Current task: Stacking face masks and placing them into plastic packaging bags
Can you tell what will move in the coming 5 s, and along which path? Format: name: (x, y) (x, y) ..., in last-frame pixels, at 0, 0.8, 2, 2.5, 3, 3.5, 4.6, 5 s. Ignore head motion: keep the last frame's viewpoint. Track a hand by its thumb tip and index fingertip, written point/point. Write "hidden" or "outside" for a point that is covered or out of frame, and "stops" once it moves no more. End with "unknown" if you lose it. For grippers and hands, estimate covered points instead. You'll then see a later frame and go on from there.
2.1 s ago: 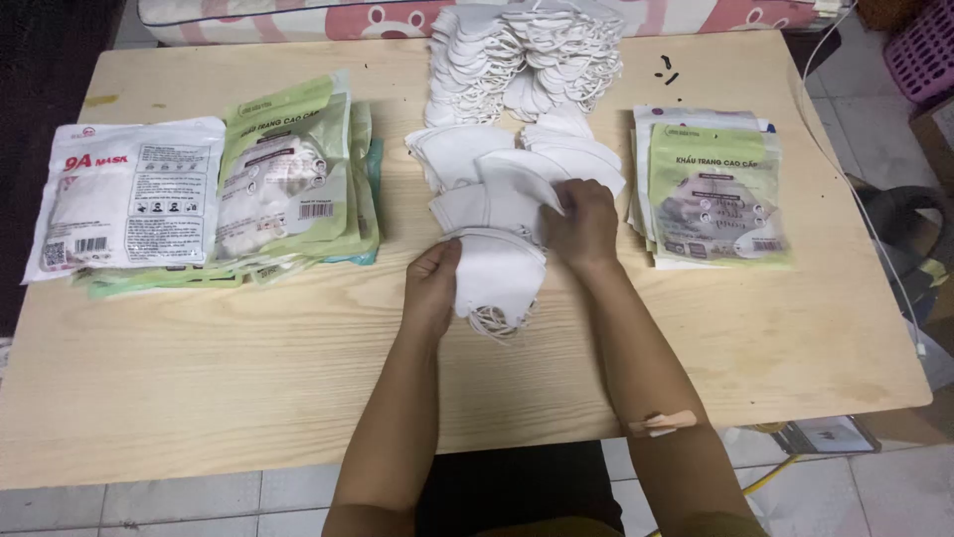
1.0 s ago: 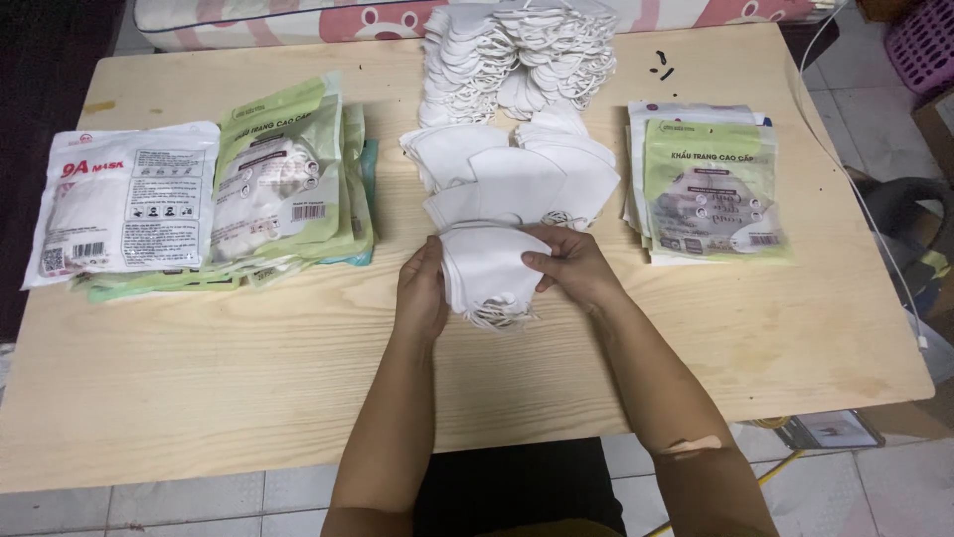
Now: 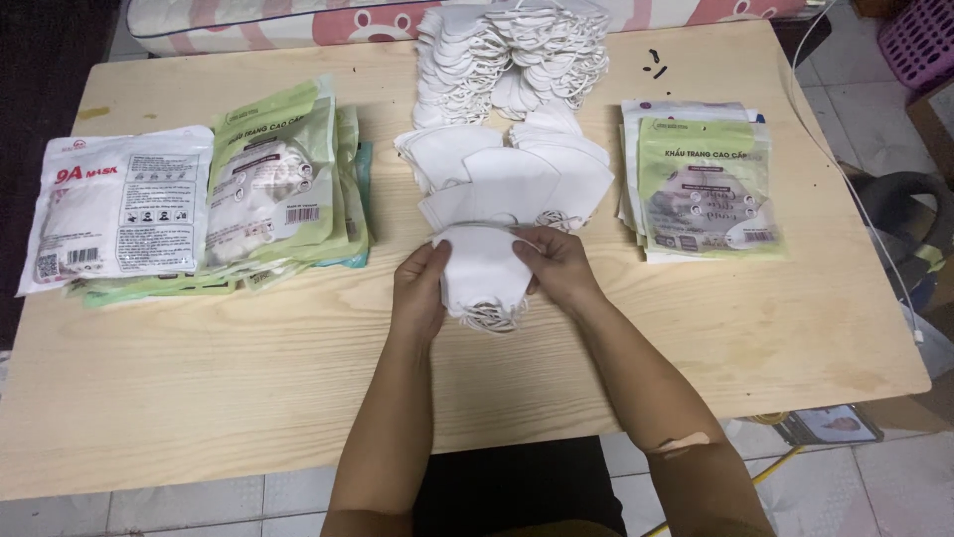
stack of white face masks: (484, 274) (492, 277) (493, 357) (487, 272) (488, 263) (492, 263) (494, 260) (483, 261)
small pile of white face masks: (452, 207) (452, 207) (462, 224) (561, 176) (559, 187) hidden hidden hidden
white face mask: hidden hidden hidden hidden hidden (562, 173) (555, 194) (532, 239)
left hand: (448, 244)/(453, 240) (461, 264)/(467, 244) (490, 316)/(498, 305) (450, 243)/(456, 238) (451, 238)/(454, 231) (440, 233)/(458, 232) (455, 240)/(457, 225) (451, 238)/(454, 225)
right hand: (514, 243)/(512, 235) (543, 173)/(548, 167) (494, 217)/(500, 171) (608, 169)/(609, 159) (597, 174)/(599, 166) (529, 219)/(529, 212) (583, 188)/(587, 178) (550, 212)/(562, 191)

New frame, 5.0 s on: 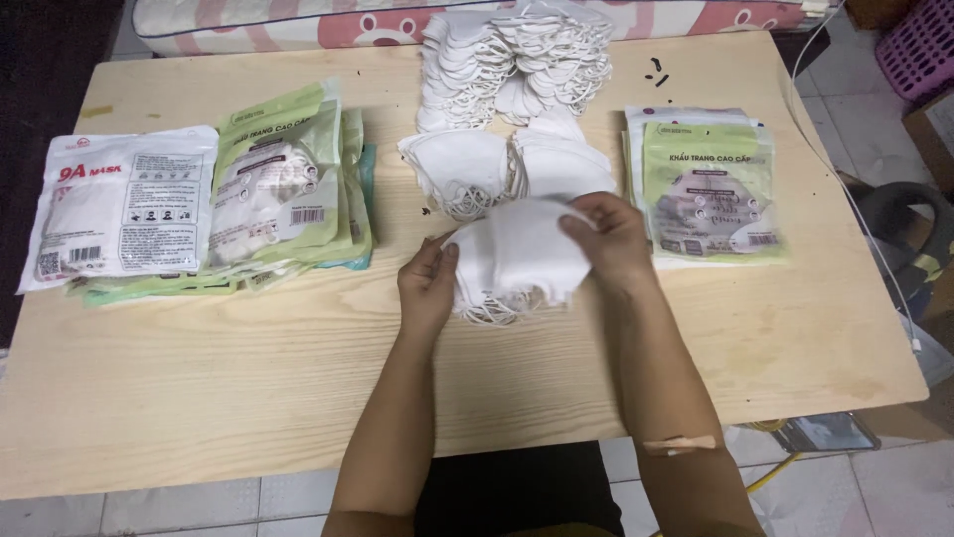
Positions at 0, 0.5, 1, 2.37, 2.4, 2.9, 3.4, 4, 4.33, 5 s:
white face mask: (537, 248) (510, 266) hidden hidden hidden hidden hidden hidden hidden hidden
white face mask: hidden hidden (569, 174) (566, 189) (568, 187) (572, 191) (565, 241) (501, 264) hidden hidden
white face mask: hidden hidden hidden hidden hidden hidden hidden (569, 176) (561, 187) (555, 236)
right hand: (555, 221)/(567, 200) (527, 237)/(531, 222) (531, 237)/(533, 225) (601, 179)/(611, 172) (605, 177)/(616, 171) (618, 174)/(620, 170) (575, 213)/(578, 206) (526, 232)/(525, 221) (566, 196)/(587, 153) (561, 210)/(565, 190)

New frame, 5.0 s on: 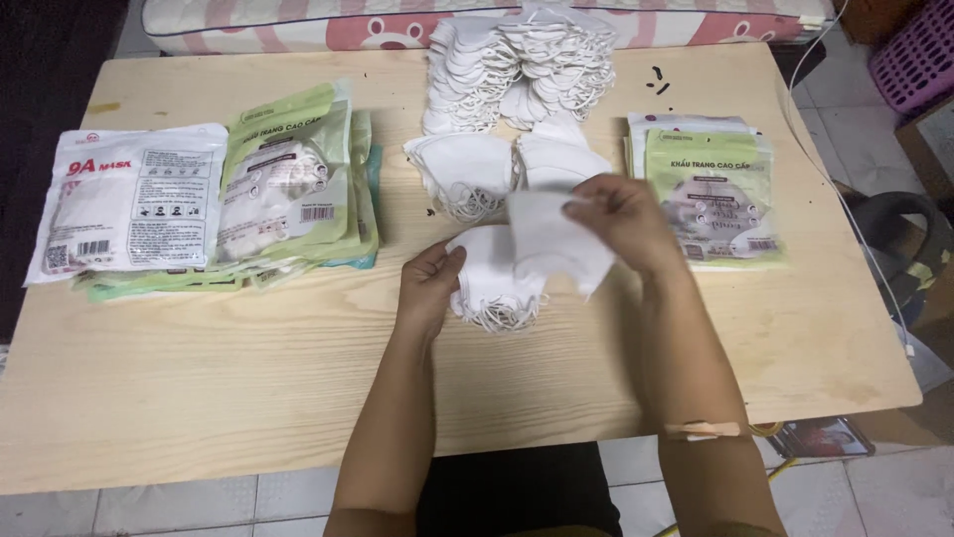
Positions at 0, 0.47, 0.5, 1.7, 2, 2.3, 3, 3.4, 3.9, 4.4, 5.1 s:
stack of white face masks: (495, 274) (507, 276) (507, 276) (507, 276) (508, 275) (510, 275) (510, 275) (509, 276) (507, 276) (507, 272) (474, 266)
white face mask: (559, 239) (517, 269) (517, 269) hidden hidden hidden hidden hidden hidden hidden hidden
white face mask: hidden (567, 178) (567, 178) (527, 259) (516, 268) hidden hidden hidden hidden hidden hidden
white face mask: hidden hidden hidden hidden (558, 172) (558, 172) (564, 182) (566, 177) (520, 262) hidden hidden
left hand: (464, 249)/(465, 237) (474, 252)/(474, 241) (474, 252)/(474, 242) (470, 250)/(472, 242) (478, 251)/(477, 242) (474, 251)/(473, 241) (473, 252)/(470, 242) (469, 254)/(466, 244) (475, 251)/(470, 240) (462, 252)/(459, 239) (425, 246)/(423, 237)
right hand: (564, 213)/(569, 194) (514, 242)/(517, 234) (513, 243)/(515, 235) (532, 237)/(530, 235) (516, 249)/(515, 241) (567, 178)/(566, 169) (586, 175)/(597, 157) (605, 151)/(607, 146) (536, 227)/(536, 225) (559, 199)/(553, 202) (508, 269)/(506, 228)

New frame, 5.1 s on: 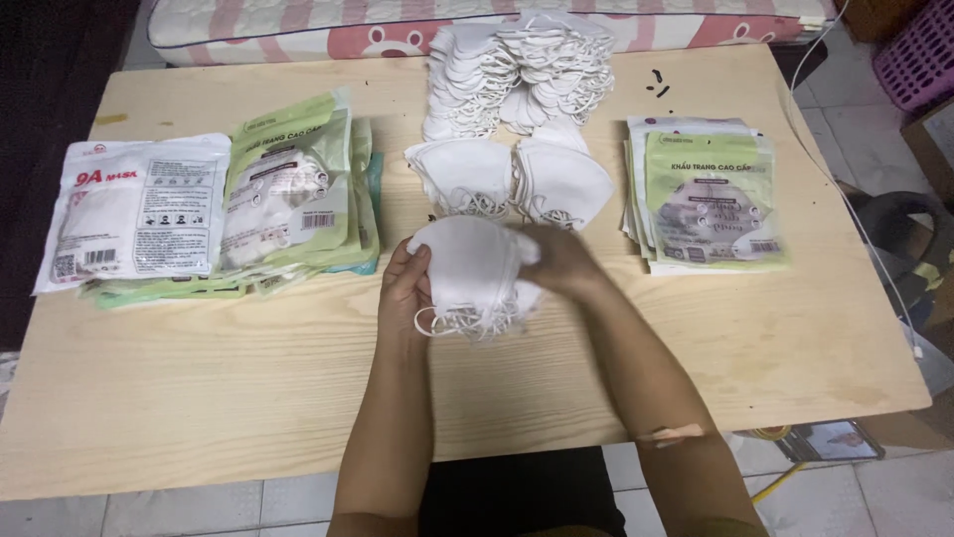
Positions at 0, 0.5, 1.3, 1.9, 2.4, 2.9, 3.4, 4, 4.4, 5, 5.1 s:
stack of white face masks: (474, 272) (491, 274) (488, 276) (496, 276) (497, 276) (490, 279) (496, 279) stops
white face mask: hidden (541, 209) (549, 224) (500, 271) hidden hidden hidden hidden hidden hidden hidden
white face mask: hidden hidden hidden (554, 198) (543, 205) (544, 243) (505, 273) hidden hidden hidden hidden
white face mask: hidden hidden hidden hidden hidden hidden (552, 200) (540, 206) (579, 196) (503, 271) (503, 271)
left hand: (425, 252)/(423, 242) (453, 255)/(441, 223) (459, 260)/(469, 248) stops
right hand: (508, 274)/(506, 233) (565, 222)/(574, 188) (586, 205)/(592, 198) (527, 232)/(527, 220) (560, 222)/(576, 186) (558, 221)/(568, 206) (514, 246)/(518, 235) (557, 226)/(577, 193) (618, 190)/(626, 188) (518, 242)/(522, 234) (514, 247)/(517, 235)

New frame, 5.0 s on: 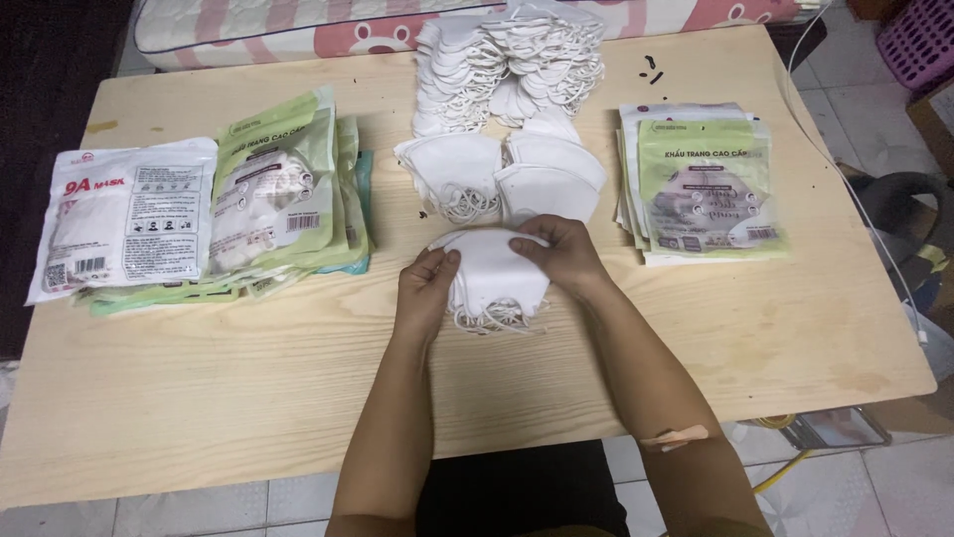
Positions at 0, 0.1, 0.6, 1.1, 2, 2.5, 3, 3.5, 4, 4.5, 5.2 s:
white face mask: (547, 192) (547, 192) (536, 200) (568, 196) (503, 259) hidden hidden hidden hidden hidden hidden
white face mask: hidden hidden hidden hidden (542, 190) (526, 241) (503, 264) hidden hidden hidden hidden
white face mask: hidden hidden hidden hidden hidden hidden (539, 193) (539, 193) (535, 203) (573, 189) (506, 265)
right hand: (513, 239)/(517, 231) (509, 244)/(513, 232) (556, 215)/(578, 174) (592, 186)/(609, 184) (523, 233)/(532, 226) (544, 213)/(560, 204) (516, 240)/(524, 230) (556, 202)/(569, 179) (560, 201)/(573, 182) (610, 188)/(628, 172) (528, 239)/(531, 226)

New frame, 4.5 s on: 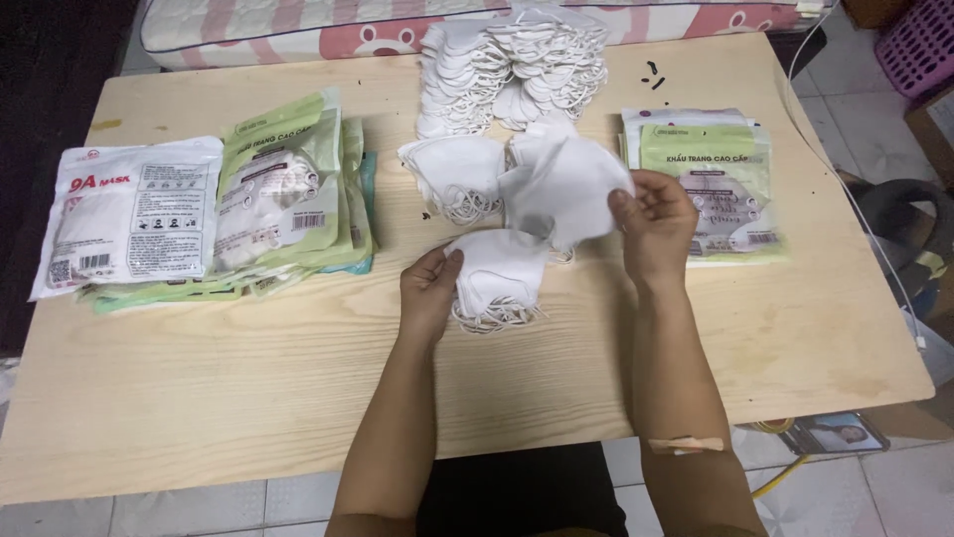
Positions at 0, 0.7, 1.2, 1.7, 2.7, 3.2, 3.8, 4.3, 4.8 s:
stack of white face masks: (498, 276) (502, 274) (494, 278) (499, 279) (465, 273) (489, 268) stops
white face mask: (578, 191) (510, 267) hidden hidden hidden hidden hidden hidden hidden
white face mask: hidden (547, 193) (533, 266) (504, 273) hidden hidden hidden hidden hidden
white face mask: hidden hidden hidden hidden (529, 222) (555, 208) (498, 269) hidden hidden
left hand: (458, 253)/(461, 244) (467, 256)/(465, 241) (452, 252)/(455, 243) (471, 261)/(466, 242) (424, 252)/(423, 232) (450, 255)/(452, 233) (460, 252)/(461, 243) (449, 245)/(453, 241) (443, 246)/(448, 242)
right hand: (615, 191)/(633, 175) (531, 241)/(535, 228) (551, 238)/(554, 224) (515, 246)/(519, 237) (542, 232)/(545, 193) (589, 196)/(590, 190) (505, 248)/(508, 238) (558, 223)/(572, 186) (594, 194)/(613, 184)

